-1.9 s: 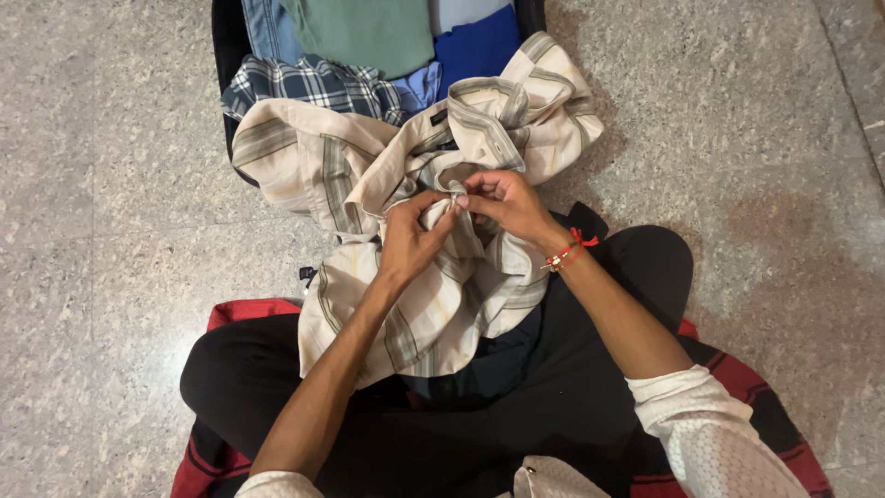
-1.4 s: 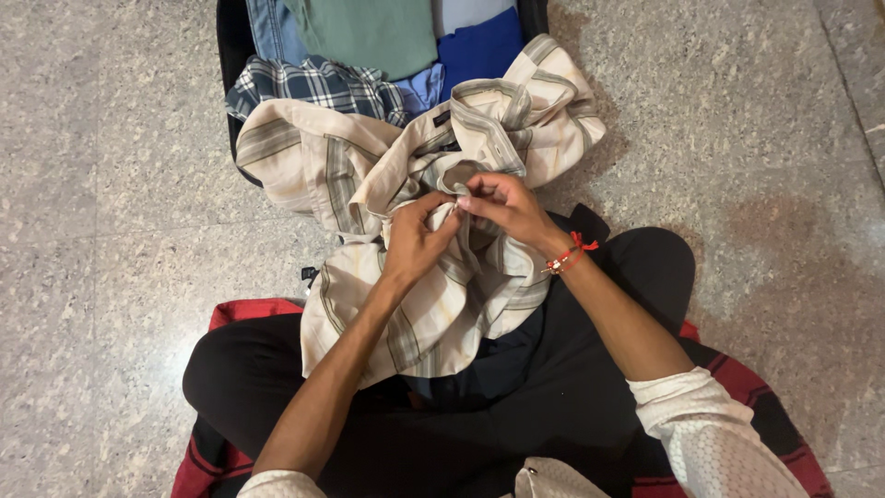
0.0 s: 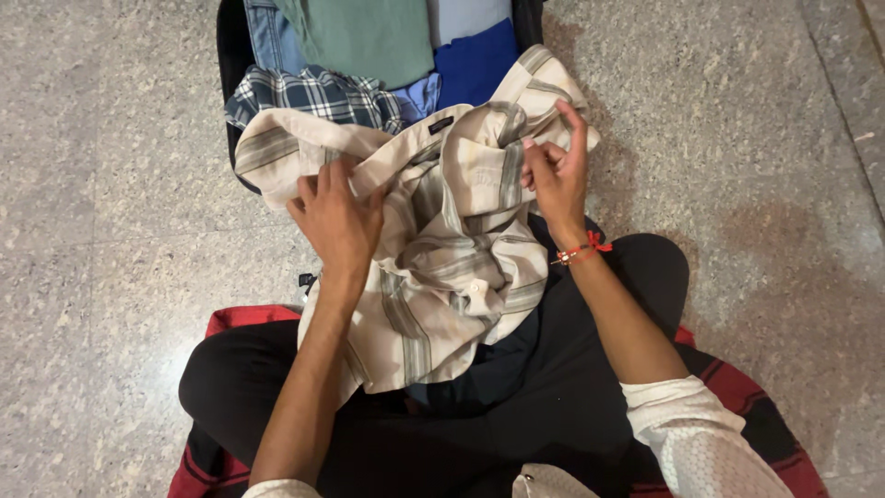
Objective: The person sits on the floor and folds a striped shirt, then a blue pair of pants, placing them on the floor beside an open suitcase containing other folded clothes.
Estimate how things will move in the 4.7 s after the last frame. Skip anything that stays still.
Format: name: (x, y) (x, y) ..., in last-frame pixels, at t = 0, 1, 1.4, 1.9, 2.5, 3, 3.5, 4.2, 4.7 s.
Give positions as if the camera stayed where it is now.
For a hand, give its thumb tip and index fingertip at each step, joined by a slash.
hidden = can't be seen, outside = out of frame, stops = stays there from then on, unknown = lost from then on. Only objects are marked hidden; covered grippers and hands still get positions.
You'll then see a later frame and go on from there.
cream striped shirt: (422, 235) (418, 226) (422, 228) (423, 228) (423, 236) (422, 240) (429, 248) stops
left hand: (382, 189)/(350, 167) (287, 181)/(265, 143) (362, 170)/(345, 165) (360, 177)/(340, 139) (420, 199)/(421, 173) (423, 193)/(416, 182) (440, 211)/(437, 199) (424, 236)/(458, 207) (438, 221)/(437, 200)
right hand: (529, 145)/(556, 108) (568, 125)/(575, 108) (567, 128)/(578, 121) (577, 128)/(593, 125) (478, 203)/(464, 172) (464, 198)/(461, 170) (467, 205)/(487, 192) (460, 210)/(474, 153) (455, 218)/(454, 199)

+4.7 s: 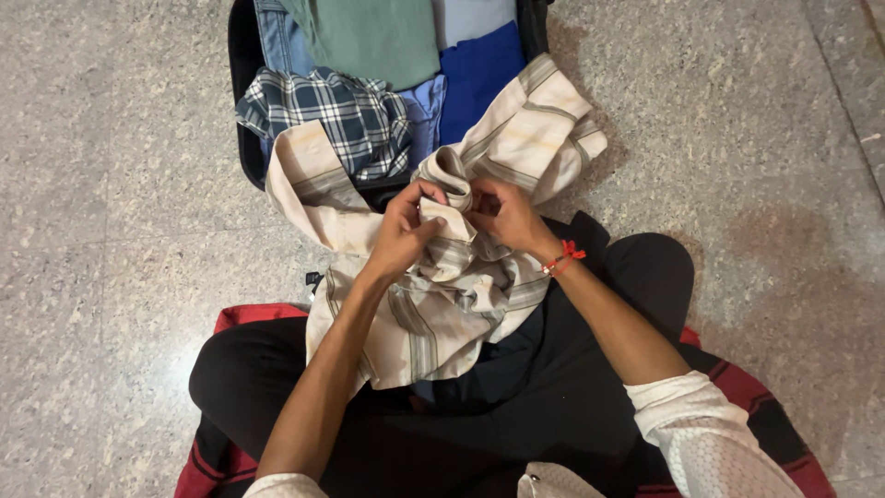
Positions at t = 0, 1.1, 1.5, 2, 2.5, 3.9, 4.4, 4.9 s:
cream striped shirt: (440, 252) (441, 253) (450, 263) (440, 246) (436, 244) (439, 257) (439, 266) (486, 236)
left hand: (446, 221)/(445, 200) (459, 207)/(448, 185) (490, 235)/(465, 189) (411, 183)/(407, 174) (413, 186)/(408, 177) (462, 217)/(425, 184) (448, 210)/(432, 198) (471, 260)/(468, 183)
right hand: (463, 219)/(462, 199) (512, 166)/(516, 175) (486, 179)/(504, 188) (483, 198)/(490, 171) (483, 203)/(496, 144) (486, 187)/(488, 169) (468, 246)/(467, 199) (579, 181)/(578, 170)

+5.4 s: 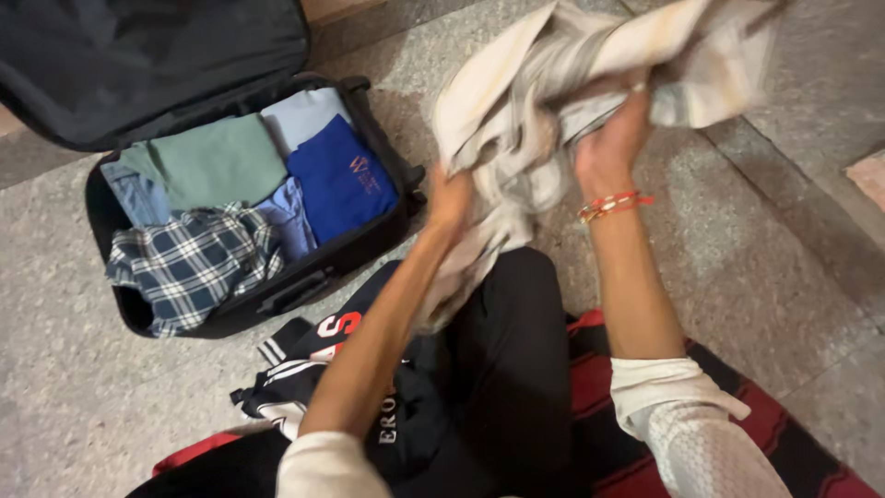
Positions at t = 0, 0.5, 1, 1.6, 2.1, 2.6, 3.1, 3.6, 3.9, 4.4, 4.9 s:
cream striped shirt: (539, 118) (662, 209) (597, 221) (592, 233) (525, 165) (526, 180) (522, 180) (515, 190) (513, 192) (512, 209) (511, 211)
left hand: (468, 164)/(481, 142) (633, 252)/(604, 205) (429, 167)/(424, 168) (411, 225)/(422, 231) (452, 205)/(450, 172) (474, 251)/(464, 263) (461, 225)/(455, 217) (444, 269)/(443, 275) (432, 286)/(420, 289) (448, 305)/(455, 280) (472, 318)/(479, 290)
right hand: (639, 69)/(627, 63) (686, 109)/(695, 82) (680, 125)/(673, 110) (705, 110)/(696, 102) (565, 171)/(578, 147) (637, 256)/(668, 260) (638, 246)/(657, 235) (646, 274)/(665, 256) (675, 285)/(692, 266) (656, 251)/(664, 240) (630, 185)/(637, 176)

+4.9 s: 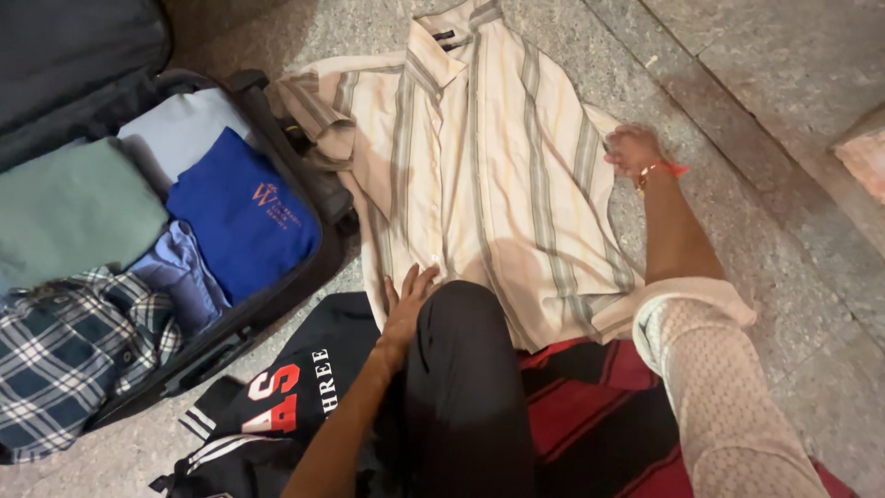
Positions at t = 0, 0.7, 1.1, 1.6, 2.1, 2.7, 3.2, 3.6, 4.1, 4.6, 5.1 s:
left hand: (447, 320)/(452, 285) (439, 309)/(439, 291) (421, 314)/(423, 303) (419, 314)/(424, 307) (435, 317)/(436, 302) (437, 311)/(434, 296) (442, 323)/(444, 301) (426, 317)/(437, 269) (442, 317)/(443, 267) (429, 293)/(439, 261) (433, 301)/(425, 247)
right hand: (607, 137)/(614, 125) (624, 116)/(653, 102) (615, 119)/(619, 112) (615, 102)/(646, 77) (488, 185)/(509, 188) (486, 207)/(494, 210) (478, 286)/(486, 282) (465, 194)/(469, 183) (451, 106)/(438, 77) (448, 64)/(441, 43) (438, 130)/(430, 104)

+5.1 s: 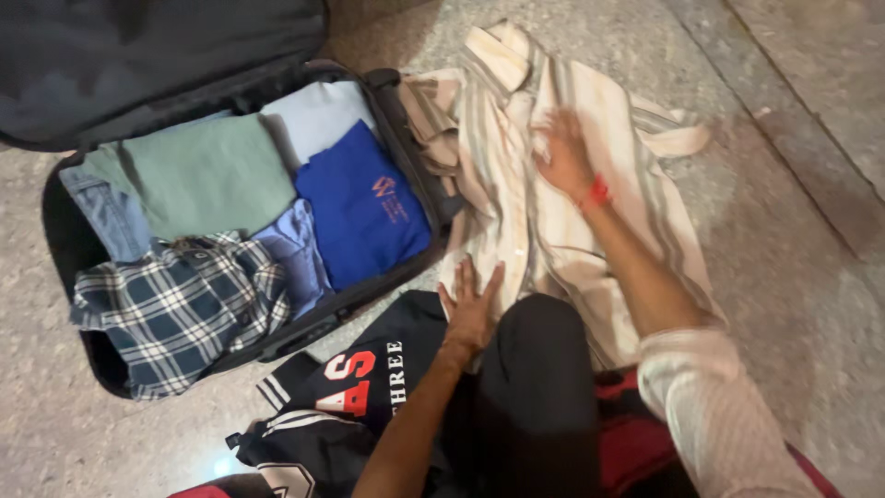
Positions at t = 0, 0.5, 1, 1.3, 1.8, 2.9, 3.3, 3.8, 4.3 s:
cream striped shirt: (560, 194) (548, 194) (568, 212) (575, 220) (575, 215) (590, 204) (585, 201) (576, 237) (576, 237)
open black suitcase with folded clothes: (252, 224) (252, 224) (252, 224) (252, 224) (252, 224) (252, 224) (252, 224) (252, 224) (230, 236)
left hand: (496, 319)/(501, 265) (458, 316)/(446, 309) (478, 326)/(460, 324) (478, 324)/(460, 310) (477, 352)/(490, 330) (503, 356)/(496, 340) (495, 358)/(489, 343) (366, 331)/(344, 301) (292, 334)/(291, 333)
right hand: (533, 153)/(533, 127) (650, 304)/(683, 287) (718, 321)/(774, 333) (758, 334)/(781, 326) (597, 296)/(600, 275) (605, 301)/(606, 290) (610, 304)/(609, 296) (678, 270)/(722, 261) (411, 245)/(465, 195)

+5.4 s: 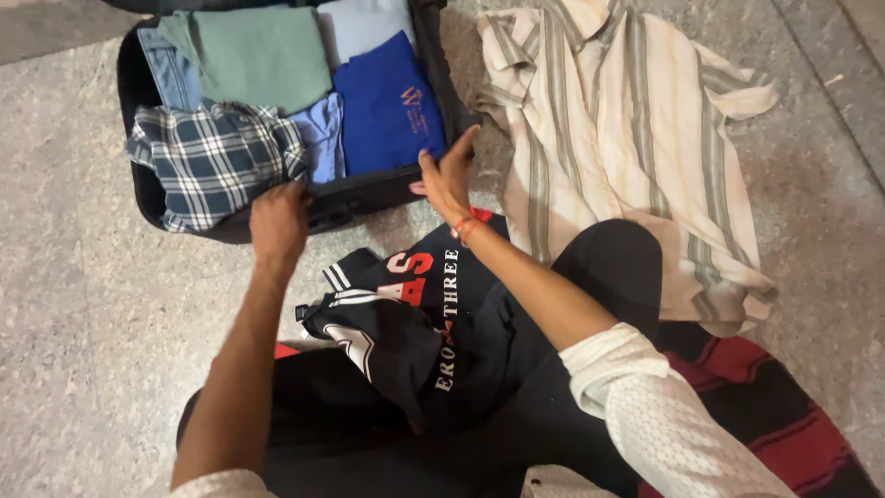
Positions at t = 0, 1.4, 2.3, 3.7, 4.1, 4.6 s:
cream striped shirt: (622, 152) (622, 152) (598, 136) (611, 146) (605, 156) (618, 160)
open black suitcase with folded clothes: (288, 104) (280, 122) (279, 103) (290, 116) stops
left hand: (313, 198)/(304, 193) (337, 228)/(294, 196) (339, 224)/(300, 195) (470, 289)/(479, 227) (516, 303)/(530, 291) (520, 315)/(528, 301)
right hand: (431, 153)/(477, 132) (473, 155)/(475, 135) (459, 94)/(452, 87) (545, 161)/(551, 159) (577, 168)/(583, 172) (565, 168)/(574, 175)

